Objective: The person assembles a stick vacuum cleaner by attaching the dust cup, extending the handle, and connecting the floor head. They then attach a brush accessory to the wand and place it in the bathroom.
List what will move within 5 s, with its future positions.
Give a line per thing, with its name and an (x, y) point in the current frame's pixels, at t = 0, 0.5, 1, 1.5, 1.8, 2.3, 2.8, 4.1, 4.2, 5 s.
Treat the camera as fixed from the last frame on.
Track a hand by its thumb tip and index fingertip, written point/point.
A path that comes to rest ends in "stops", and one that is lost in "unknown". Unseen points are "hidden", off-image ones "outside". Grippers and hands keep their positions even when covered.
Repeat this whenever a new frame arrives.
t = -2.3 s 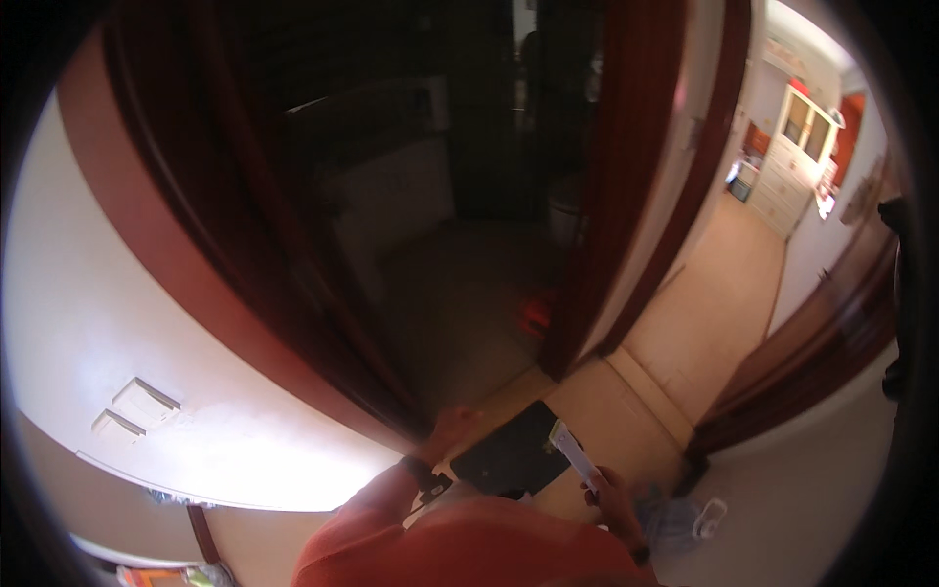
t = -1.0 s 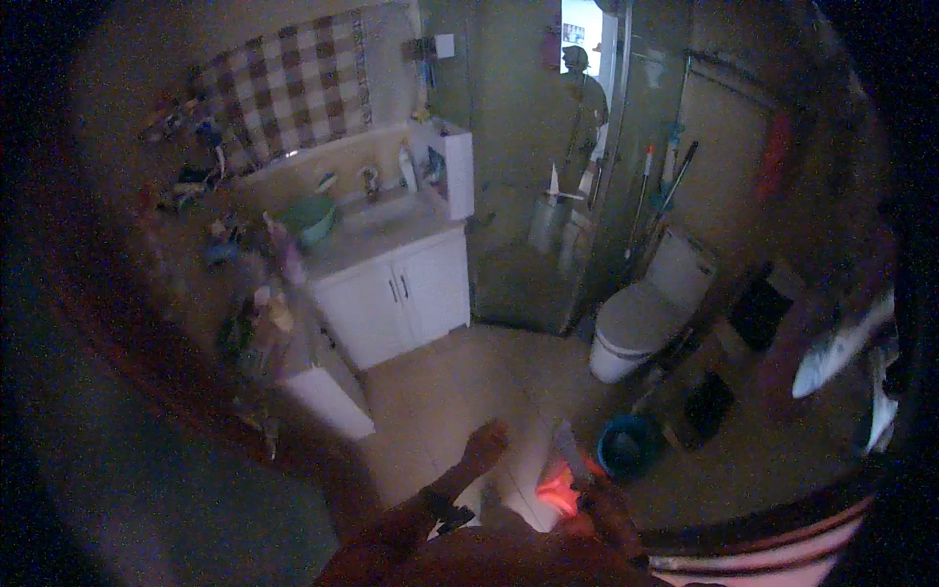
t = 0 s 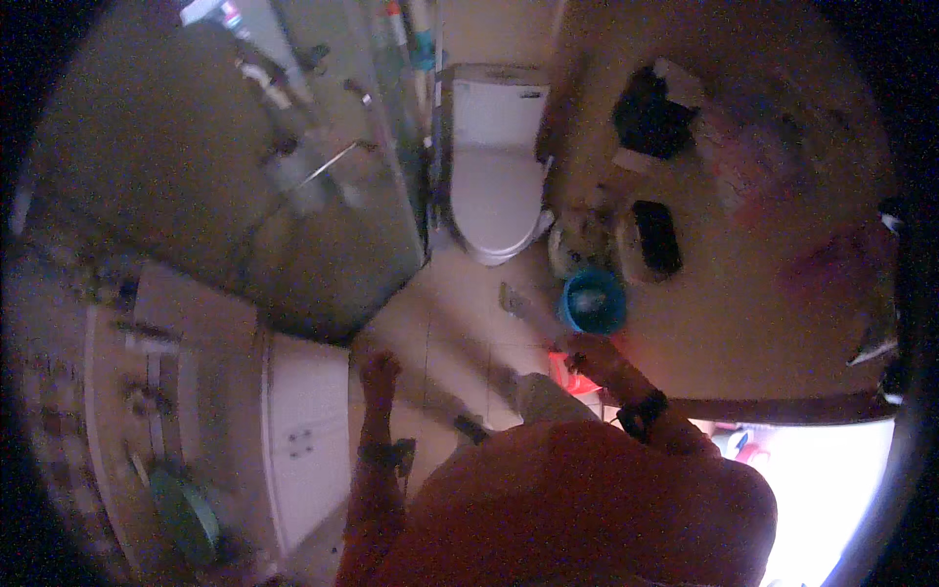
white vacuum brush attachment with green end: (537, 318) (546, 203) (528, 132) (502, 55) outside (488, 5) (481, 62) outside outside outside
left hand: (389, 359)/(389, 355) (395, 316)/(392, 325) (424, 264)/(424, 265) (422, 201)/(421, 203) (423, 197)/(420, 199) (415, 256)/(410, 256) (415, 297)/(408, 301) outside outside outside
right hand: (563, 346)/(555, 345) (550, 242)/(542, 243) (545, 168)/(538, 168) (519, 88)/(517, 86) outside (514, 9)/(514, 13) (497, 66)/(498, 64) outside outside outside

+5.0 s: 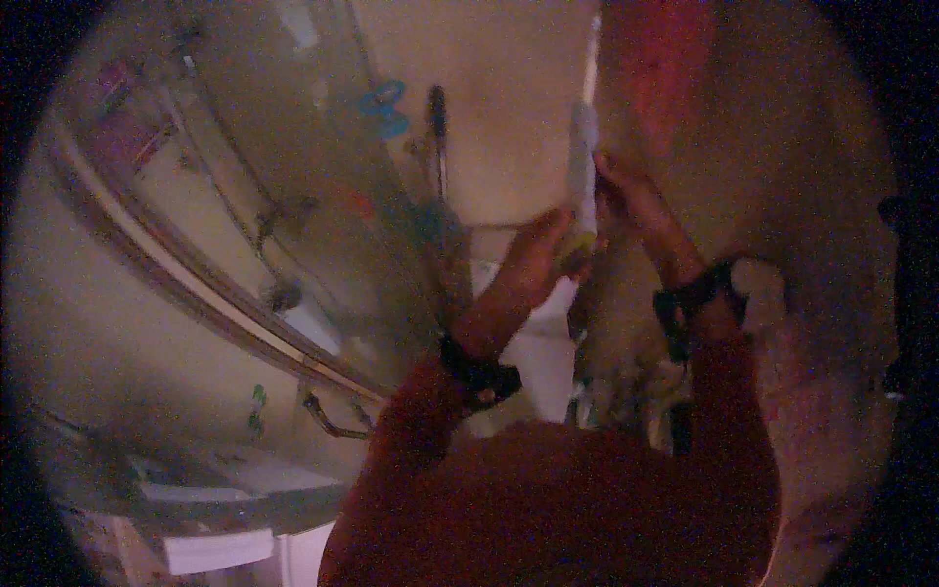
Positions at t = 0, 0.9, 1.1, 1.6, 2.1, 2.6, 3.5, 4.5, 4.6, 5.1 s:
white vacuum brush attachment with green end: (581, 186) (535, 162) (498, 124) (517, 40) (513, 56) (538, 64) (634, 126) (595, 75) (595, 75) hidden
left hand: (563, 210)/(585, 214) (540, 258)/(514, 227) (523, 323)/(505, 293) (488, 400)/(480, 377) (503, 391)/(496, 378) (510, 382)/(504, 372) (566, 365)/(562, 359) (577, 308)/(569, 301) (565, 304)/(558, 296) (729, 439)/(749, 415)
right hand: (592, 169)/(574, 178) (526, 151)/(526, 147) (496, 117)/(497, 106) (513, 49)/(489, 37) (504, 71)/(489, 62) (520, 69)/(515, 60) (611, 165)/(604, 157) (631, 377)/(637, 351) (617, 389)/(629, 367) (733, 413)/(720, 392)

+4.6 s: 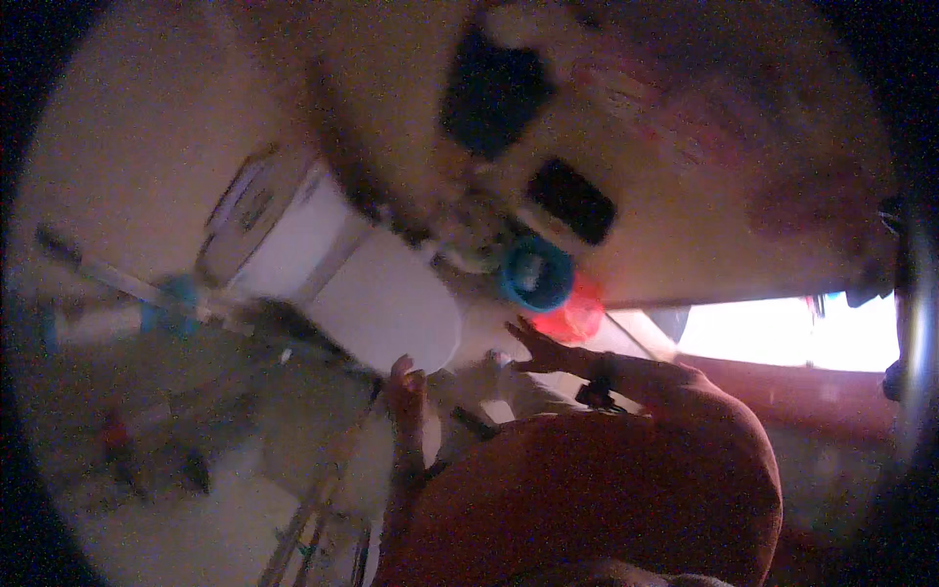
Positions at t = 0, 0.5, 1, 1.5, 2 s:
left hand: (423, 366)/(407, 351) (630, 392)/(639, 355) (725, 338)/(736, 362) (755, 308)/(756, 325) (738, 289)/(738, 299)
right hand: (510, 358)/(504, 325) (623, 349)/(603, 348) (685, 395)/(700, 374) (764, 405)/(757, 371) (766, 368)/(763, 372)

